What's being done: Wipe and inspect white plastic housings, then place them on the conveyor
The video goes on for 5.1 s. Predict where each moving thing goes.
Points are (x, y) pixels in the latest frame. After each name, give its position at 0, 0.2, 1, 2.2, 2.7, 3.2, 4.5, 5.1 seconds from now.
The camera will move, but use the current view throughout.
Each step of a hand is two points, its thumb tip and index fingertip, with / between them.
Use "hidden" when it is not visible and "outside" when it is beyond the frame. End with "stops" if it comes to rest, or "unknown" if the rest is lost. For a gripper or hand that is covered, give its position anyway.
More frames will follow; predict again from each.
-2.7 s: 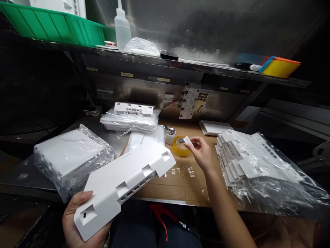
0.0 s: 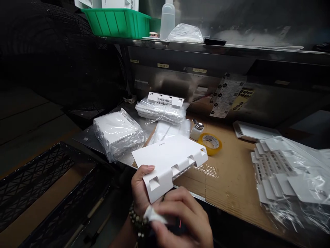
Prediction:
white plastic housing: hidden (169, 161) (169, 161) (169, 162) (168, 166) (172, 172) (190, 165) (181, 165)
small white wiping pad: (154, 215) (152, 194) (154, 189) (252, 189) (240, 185) (217, 166) (247, 183) (227, 165)
right hand: (153, 215)/(152, 208) (158, 198)/(155, 194) (161, 199)/(157, 190) (256, 184)/(252, 183) (244, 181)/(239, 181) (219, 166)/(214, 164) (256, 181)/(240, 181) (224, 169)/(225, 163)

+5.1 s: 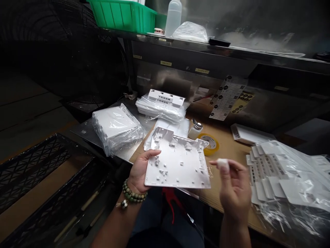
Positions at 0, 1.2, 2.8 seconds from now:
white plastic housing: (178, 163) (172, 158) (157, 176)
small white wiping pad: (222, 164) (161, 184) (210, 152)
left hand: (160, 153)/(173, 150) (160, 153)/(166, 144) (132, 174)/(135, 158)
right hand: (219, 168)/(221, 162) (171, 184)/(169, 179) (218, 153)/(216, 149)

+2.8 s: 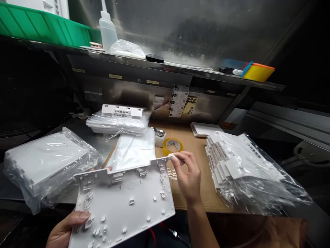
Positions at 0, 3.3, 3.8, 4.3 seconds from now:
white plastic housing: (125, 205) hidden hidden (155, 209)
small white wiping pad: (172, 158) (172, 148) stops

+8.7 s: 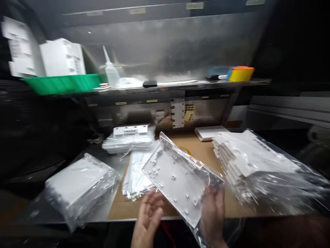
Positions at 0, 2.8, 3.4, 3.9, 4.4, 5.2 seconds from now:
white plastic housing: (178, 179) (79, 184) stops
white plastic housing: hidden (158, 185) (169, 195) (162, 191) (159, 193) (162, 195)
clear plastic bag: (183, 183) (79, 186) stops
left hand: (159, 209)/(153, 189) (131, 196)/(123, 172) (110, 193)/(134, 179) (112, 203)/(130, 195) (110, 197)/(132, 189) (128, 195)/(135, 184)
right hand: (204, 182)/(208, 175) (199, 184)/(196, 174) (209, 201)/(207, 190) (212, 200)/(201, 185) (211, 203)/(201, 186) (210, 198)/(200, 186)

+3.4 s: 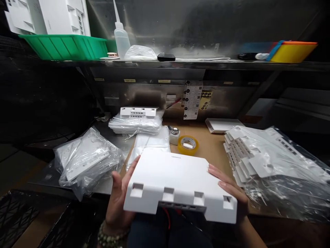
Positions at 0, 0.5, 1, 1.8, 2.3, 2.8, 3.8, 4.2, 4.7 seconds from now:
white plastic housing: (178, 185) (168, 178) (165, 179) (168, 182) (171, 183) (175, 181) (131, 174) (135, 175) (137, 168)
small white wiping pad: (188, 145) (188, 145) (188, 145) (188, 145) (188, 145) (188, 145) (186, 130) (179, 131) (179, 128)
left hand: (117, 173)/(141, 163) (118, 182)/(135, 175) (116, 175)/(138, 170) (134, 177)/(140, 166) (149, 193)/(156, 190) (138, 192)/(154, 182) (113, 182)/(113, 171) (117, 184)/(116, 172) (121, 175)/(124, 164)
right hand: (220, 197)/(222, 187) (221, 195)/(210, 178) (219, 198)/(210, 180) (218, 193)/(209, 179) (212, 183)/(209, 175) (211, 185)/(209, 179) (183, 131)/(185, 132) (174, 134)/(177, 129) (178, 128)/(179, 128)

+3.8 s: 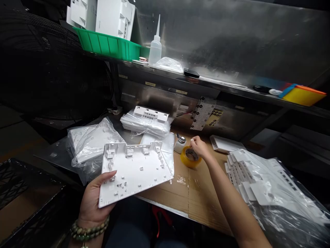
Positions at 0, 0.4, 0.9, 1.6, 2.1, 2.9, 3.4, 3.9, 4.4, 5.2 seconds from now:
white plastic housing: (136, 171) (140, 173) (144, 166) (152, 171) (153, 170) (142, 175) (136, 178) (135, 178) (142, 192) (162, 190)
small white wiping pad: (192, 141) (185, 140) (187, 138) (141, 201) (143, 206) (192, 184) (187, 189) (202, 176) (195, 160) (175, 160)
left hand: (120, 174)/(119, 163) (124, 177)/(122, 166) (129, 169)/(131, 160) (143, 172)/(140, 149) (146, 177)/(134, 149) unknown
right hand: (189, 142)/(190, 142) (181, 142)/(183, 138) (186, 138)/(186, 137) (144, 205)/(142, 197) (147, 208)/(145, 203) (191, 185)/(190, 183) (188, 190)/(186, 185) (202, 176)/(201, 174) (195, 161)/(194, 157) (179, 164)/(178, 161)

